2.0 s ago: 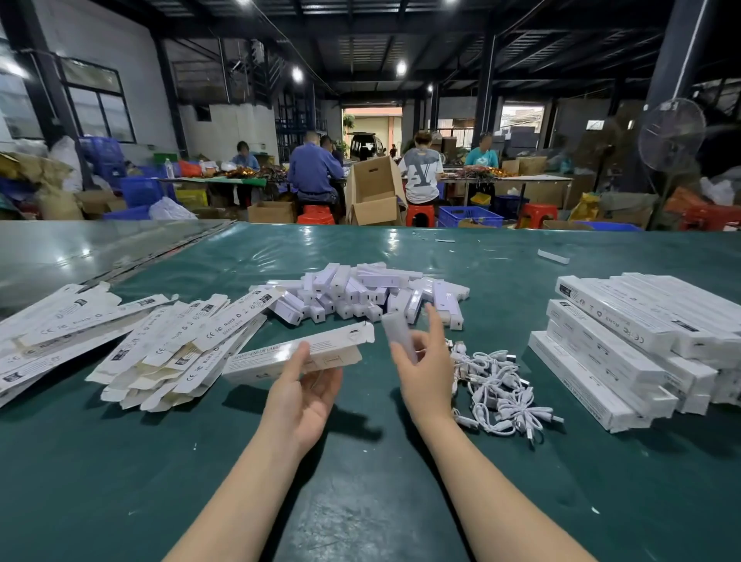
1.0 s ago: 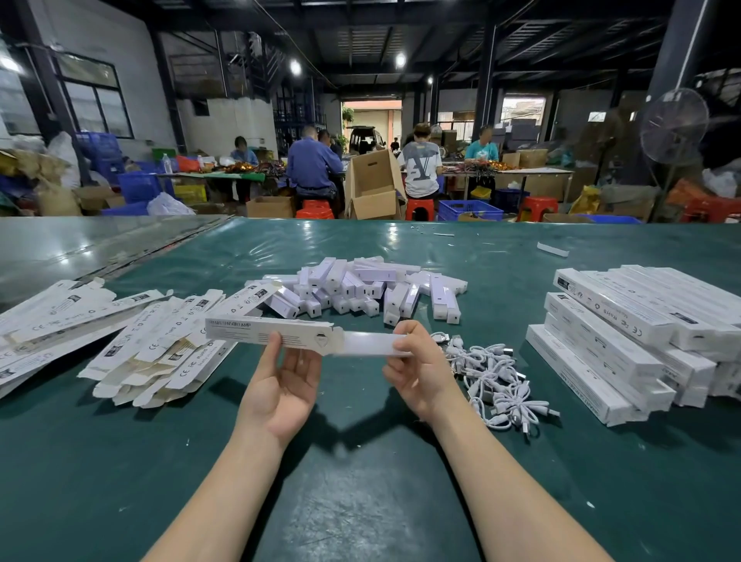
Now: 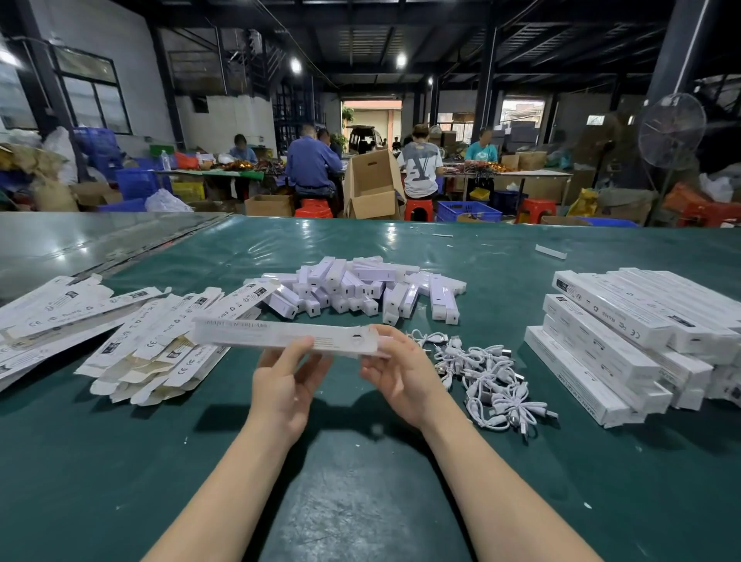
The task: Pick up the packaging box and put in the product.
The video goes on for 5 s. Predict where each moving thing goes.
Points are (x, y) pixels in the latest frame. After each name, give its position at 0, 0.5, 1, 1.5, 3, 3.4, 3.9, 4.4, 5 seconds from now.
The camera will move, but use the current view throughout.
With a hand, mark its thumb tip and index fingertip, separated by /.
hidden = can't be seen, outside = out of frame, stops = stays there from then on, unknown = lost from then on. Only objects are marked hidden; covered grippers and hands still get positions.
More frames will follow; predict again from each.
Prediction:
white lamp packaging box: (285, 336) (330, 349) (277, 342) (271, 346) (286, 347) (283, 347) (285, 349) (292, 342) (315, 345)
coiled white USB cable: hidden hidden (391, 355) (384, 366) (372, 349) (347, 353) (361, 350) (361, 358) (370, 362)
left hand: (310, 337)/(300, 333) (355, 356)/(359, 347) (308, 334)/(308, 334) (295, 331)/(299, 336) (315, 337)/(317, 342) (305, 335)/(313, 343) (314, 336)/(318, 341) (308, 329)/(326, 337) (329, 335)/(352, 340)
right hand: (362, 351)/(358, 336) (358, 365)/(364, 363) (400, 364)/(387, 345) (396, 359)/(389, 352) (348, 356)/(352, 349) (346, 340)/(333, 342) (358, 338)/(360, 339) (365, 342)/(371, 341) (379, 342)/(374, 333)

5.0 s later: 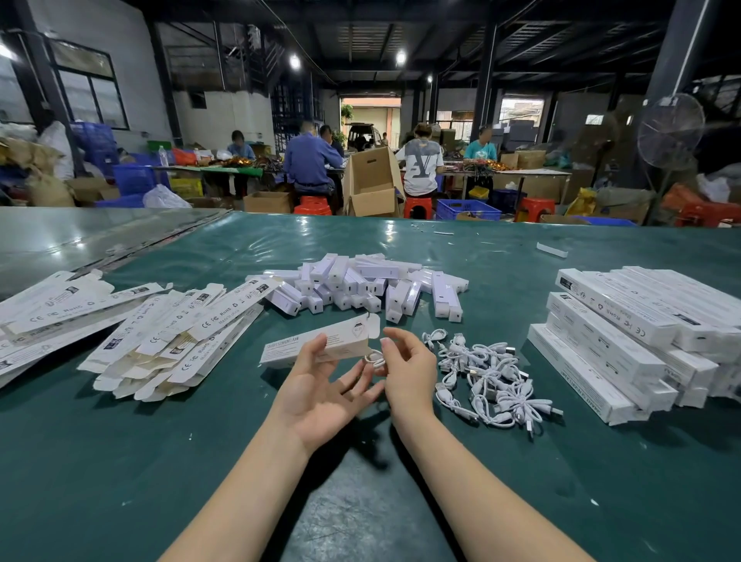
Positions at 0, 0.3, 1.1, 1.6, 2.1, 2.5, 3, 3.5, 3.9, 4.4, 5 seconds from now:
white lamp packaging box: (320, 342) (302, 341) (306, 336) (310, 341) (305, 338) (303, 337) (291, 343) (310, 344) (286, 348) (262, 349) (285, 354)
coiled white USB cable: (374, 359) (357, 357) (364, 345) hidden hidden hidden hidden hidden hidden hidden hidden
left hand: (334, 332)/(357, 337) (326, 324)/(338, 331) (317, 325)/(339, 334) (329, 339)/(342, 339) (337, 339)/(346, 334) (333, 338)/(347, 338) (321, 335)/(332, 331) (336, 341)/(351, 340) (322, 341)/(322, 326) (331, 329)/(326, 337) (351, 363)/(342, 342)
right hand: (383, 339)/(378, 330) (356, 352)/(347, 345) (364, 344)/(368, 341) (381, 329)/(384, 325) (369, 347)/(370, 340) (362, 347)/(368, 342) (362, 359)/(346, 336) (370, 357)/(371, 334) (346, 345)/(338, 336) (349, 357)/(343, 359) (362, 341)/(357, 334)

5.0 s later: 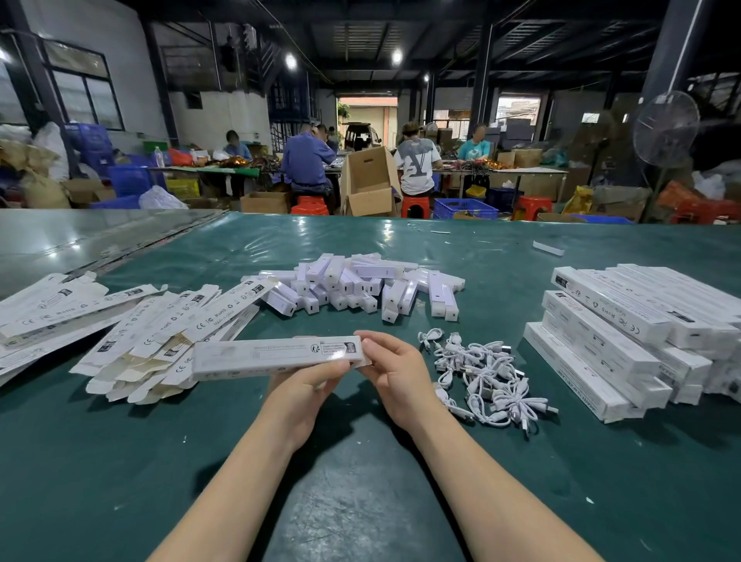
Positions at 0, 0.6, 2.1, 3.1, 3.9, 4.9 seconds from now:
white lamp packaging box: (279, 356) (285, 358) (231, 384) (472, 297) (604, 303) (604, 303)
left hand: (346, 364)/(337, 343) (358, 370)/(336, 346) (303, 333)/(308, 336) (307, 334)/(317, 354) (277, 355)/(278, 346) (249, 342)/(257, 322)
right hand: (357, 342)/(352, 335) (362, 335)/(363, 342) (299, 369)/(301, 320) (463, 292)/(463, 294) (375, 371)/(365, 369) (364, 363)/(359, 366)

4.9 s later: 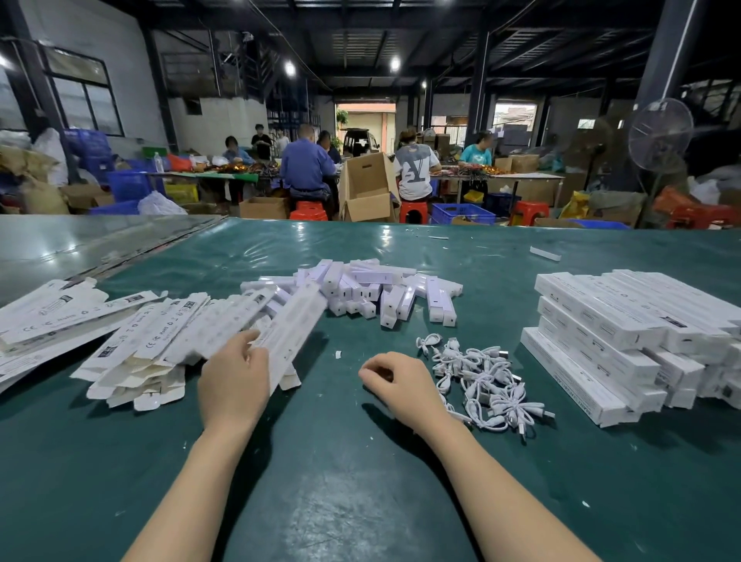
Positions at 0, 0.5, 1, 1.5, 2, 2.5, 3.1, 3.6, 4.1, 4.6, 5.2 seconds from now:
white lamp packaging box: (286, 334) (398, 343) (406, 340) (408, 343) (409, 337) (408, 343) (411, 339) (411, 338) (410, 339) (408, 339) (350, 336)
left hand: (249, 349)/(257, 329) (351, 376)/(363, 361) (334, 379)/(344, 373) (345, 384)/(352, 387) (342, 382)/(350, 380) (346, 400)/(348, 393) (336, 366)/(337, 360) (340, 356)/(340, 362) (333, 353)/(334, 352) (323, 340)/(328, 345) (325, 333)/(347, 338)
right hand: (362, 369)/(358, 372) (389, 335)/(383, 340) (396, 333)/(390, 331) (397, 328)/(394, 335) (394, 327)/(391, 334) (394, 334)/(384, 344) (390, 334)/(382, 336) (390, 332)/(379, 336) (393, 332)/(379, 339) (384, 332)/(372, 339) (332, 342)/(330, 370)

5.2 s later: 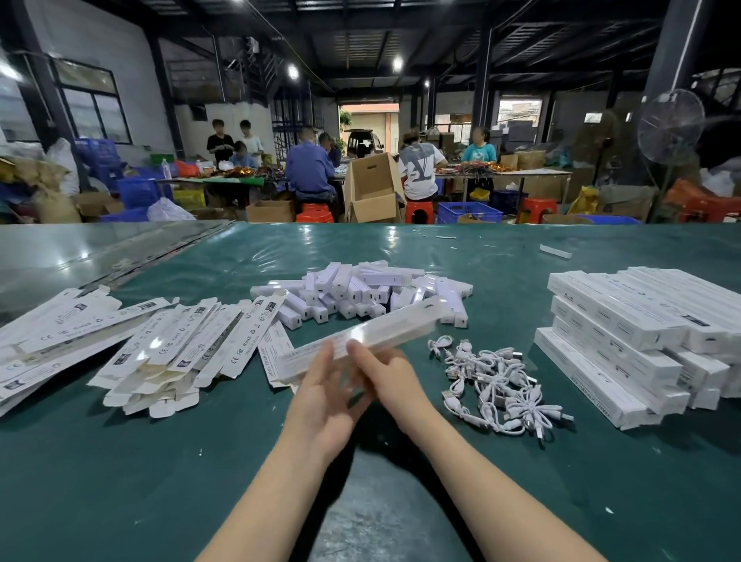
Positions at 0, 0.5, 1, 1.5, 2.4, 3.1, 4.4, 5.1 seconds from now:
white lamp packaging box: (361, 340) (284, 347) (297, 352) (294, 360) (256, 367) (297, 354) (286, 358) (305, 361)
white bar lamp: hidden hidden (398, 316) (376, 351) (364, 357) hidden hidden hidden
coiled white USB cable: hidden hidden hidden hidden hidden hidden (455, 350) (424, 340)
left hand: (336, 337)/(359, 342) (281, 342)/(282, 347) (294, 336)/(298, 337) (296, 346)/(305, 337) (281, 340)/(282, 344) (312, 338)/(302, 333) (299, 328)/(303, 340) (328, 341)/(340, 348)
right hand: (344, 346)/(342, 374) (372, 328)/(393, 298) (419, 328)/(432, 338) (397, 343)/(400, 338) (380, 379)/(390, 354) (362, 375)/(359, 353) (472, 364)/(458, 349) (417, 341)/(433, 335)

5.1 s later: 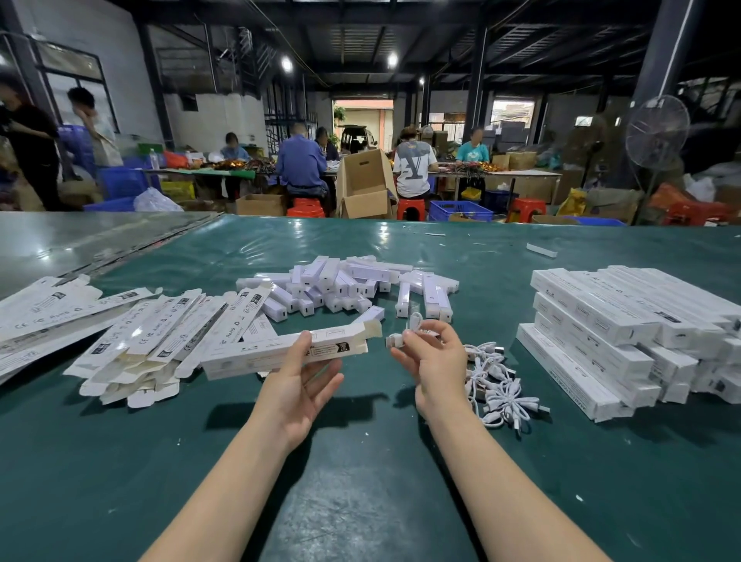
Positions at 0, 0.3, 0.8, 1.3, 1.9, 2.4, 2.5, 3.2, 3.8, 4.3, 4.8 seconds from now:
white lamp packaging box: (289, 351) (291, 353) (283, 360) (280, 358) (292, 364) (294, 370) (292, 372) (284, 363) (275, 364) (286, 361) (277, 364)
coiled white USB cable: (409, 331) (399, 336) (368, 358) (373, 346) (380, 345) (375, 343) (372, 342) hidden hidden hidden hidden
left hand: (313, 331)/(325, 339) (319, 335)/(331, 343) (303, 332)/(315, 340) (311, 334)/(319, 340) (325, 338)/(330, 346) (323, 339)/(326, 346) (323, 339)/(325, 346) (324, 343)/(330, 350) (315, 339)/(321, 346) (328, 344)/(331, 346) (324, 348)/(329, 348)
right hand: (402, 333)/(417, 326) (388, 342)/(402, 329) (364, 347)/(361, 346) (367, 353)/(363, 339) (379, 341)/(393, 340) (371, 339)/(379, 341) (368, 340)/(376, 343) (366, 363)/(352, 345) (356, 365)/(351, 328) (366, 359)/(359, 337) (355, 364)/(343, 341)

